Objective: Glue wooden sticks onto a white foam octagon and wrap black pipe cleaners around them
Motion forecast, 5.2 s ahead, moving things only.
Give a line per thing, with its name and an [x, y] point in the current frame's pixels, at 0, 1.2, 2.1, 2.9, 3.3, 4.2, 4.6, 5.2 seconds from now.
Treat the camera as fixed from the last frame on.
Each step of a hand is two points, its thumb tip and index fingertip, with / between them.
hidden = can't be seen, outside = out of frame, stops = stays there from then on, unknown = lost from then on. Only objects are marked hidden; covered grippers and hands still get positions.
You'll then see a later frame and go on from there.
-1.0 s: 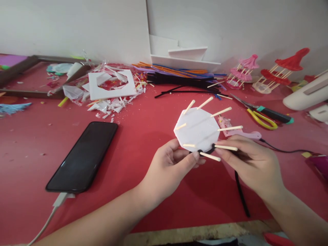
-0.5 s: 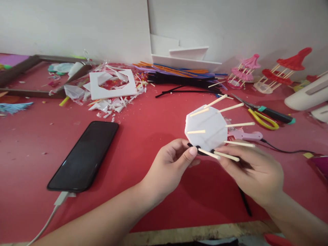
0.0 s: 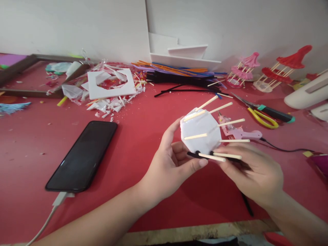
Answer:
white foam octagon with wooden sticks: [201, 132] [200, 136] [200, 133] [197, 130] [193, 127] [185, 122] [187, 123] [187, 125]
black pipe cleaner: [232, 161] [232, 163] [229, 165] [226, 168] [235, 180] [245, 172] [231, 167] [229, 169]
pink hot glue gun: [236, 133] [236, 133] [236, 133] [236, 133] [236, 133] [247, 149] [254, 161] [255, 162]
left hand: [209, 162]/[183, 121] [212, 166]/[187, 122] [210, 159]/[180, 125] [207, 156]/[200, 147] [203, 154]/[197, 145] [196, 146]/[190, 138] [198, 148]/[192, 138] [198, 148]/[191, 140]
right hand: [220, 155]/[215, 153] [217, 159]/[215, 161] [216, 159]/[210, 158] [213, 161]/[206, 156] [249, 137]/[243, 124] unknown

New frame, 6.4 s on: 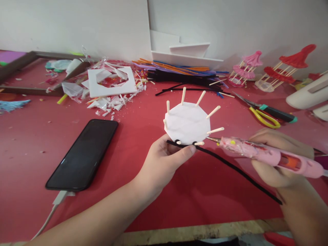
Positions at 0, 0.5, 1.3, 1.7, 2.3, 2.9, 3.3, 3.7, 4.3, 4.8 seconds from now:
white foam octagon with wooden sticks: [188, 123] [187, 123] [187, 124] [193, 130] [198, 135] [199, 136] [205, 137] [206, 130] [207, 129] [203, 128]
black pipe cleaner: [229, 165] [228, 164] [219, 162] [222, 151] [227, 152] [217, 152] [222, 158] [216, 154] [214, 155] [210, 153]
pink hot glue gun: hidden [269, 152] [236, 138] stops
left hand: [199, 147]/[191, 140] [199, 146]/[193, 139] [199, 148]/[193, 140] [201, 153]/[197, 147] [208, 160]/[206, 151] [209, 163]/[207, 153] [212, 165]/[208, 154] [212, 157]/[204, 145] [212, 158]/[209, 149] [210, 156]/[207, 143]

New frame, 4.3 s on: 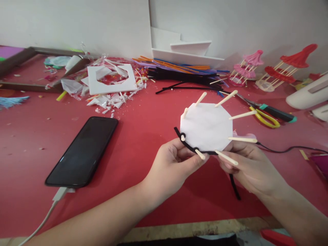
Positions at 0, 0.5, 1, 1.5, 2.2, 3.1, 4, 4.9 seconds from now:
white foam octagon with wooden sticks: [207, 127] [202, 127] [202, 127] [193, 122] [195, 120] [193, 118] [204, 125] [213, 128]
black pipe cleaner: [213, 153] [209, 151] [205, 151] [198, 144] [210, 149] [206, 147] [213, 156] [213, 156]
left hand: [211, 156]/[208, 147] [210, 154]/[206, 142] [210, 152]/[204, 141] [202, 147]/[195, 134] [197, 147]/[193, 137] [196, 144]/[194, 136] [210, 154]/[203, 151] [208, 159]/[202, 163]
right hand: [218, 153]/[224, 162] [215, 151]/[221, 159] [212, 152]/[214, 158] [214, 148]/[210, 151] [221, 161]/[217, 156] [209, 168]/[208, 172] [214, 157]/[214, 164] [215, 156]/[212, 161]

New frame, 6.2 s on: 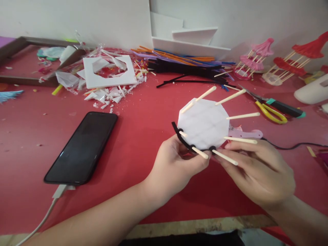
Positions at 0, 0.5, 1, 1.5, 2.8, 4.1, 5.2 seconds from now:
white foam octagon with wooden sticks: [203, 124] [205, 126] [207, 128] [211, 131] [209, 127] [212, 132] [210, 138]
black pipe cleaner: [212, 148] [213, 148] [213, 149] [213, 152] [214, 151] [218, 151] [227, 158]
left hand: [213, 151]/[210, 141] [216, 151]/[211, 144] [216, 152]/[208, 149] [218, 156]/[209, 148] [217, 152]/[210, 144] [216, 148]/[217, 150] [225, 159]/[195, 117]
right hand: [223, 155]/[216, 155] [226, 156]/[215, 154] [228, 154]/[214, 158] [225, 155]/[216, 169] [219, 155]/[217, 153] [228, 152]/[222, 154] [234, 157]/[229, 160]

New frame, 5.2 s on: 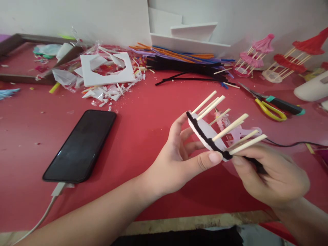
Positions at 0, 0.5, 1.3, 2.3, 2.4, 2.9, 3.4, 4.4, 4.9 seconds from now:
white foam octagon with wooden sticks: [209, 135] [205, 139] [206, 135] [211, 129] [213, 129] [209, 125] [210, 121] [201, 120] [191, 114]
black pipe cleaner: [225, 154] [228, 161] [225, 154] [209, 153] [210, 153] [206, 149] [206, 146] [204, 144] [206, 151]
left hand: [224, 156]/[194, 114] [229, 166]/[192, 118] [229, 163]/[196, 120] [215, 146]/[212, 145] [215, 146]/[212, 145] [213, 145]/[206, 143] [209, 140]/[209, 139] [210, 144]/[204, 143] [201, 135]/[196, 133]
right hand: [233, 154]/[227, 157] [233, 161]/[228, 163] [233, 156]/[227, 158] [220, 156]/[214, 156] [222, 157]/[216, 157] [226, 151]/[227, 150] [224, 147]/[222, 143] [225, 145]/[227, 142] [242, 138]/[236, 126]

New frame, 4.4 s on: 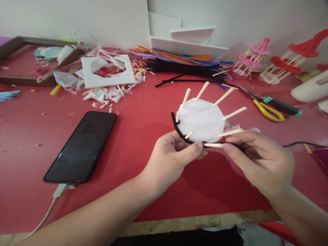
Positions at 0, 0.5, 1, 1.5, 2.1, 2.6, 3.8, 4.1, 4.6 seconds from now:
white foam octagon with wooden sticks: [200, 121] [191, 115] [187, 111] stops
black pipe cleaner: [204, 144] [206, 151] stops
pink hot glue gun: [234, 130] [234, 130] [246, 123] [257, 156] [252, 155] [253, 156] [259, 152] [262, 150] [263, 147]
left hand: [210, 144]/[204, 144] [201, 136]/[196, 134] [193, 131]/[190, 133] [194, 131]/[190, 129] stops
right hand: [225, 146]/[226, 142] [241, 139]/[235, 127] [240, 133]/[238, 123] [239, 151]/[232, 143] [239, 150]/[236, 145] [239, 150]/[237, 147] [243, 143]/[243, 150] [248, 144]/[249, 148] [252, 140]/[256, 150]

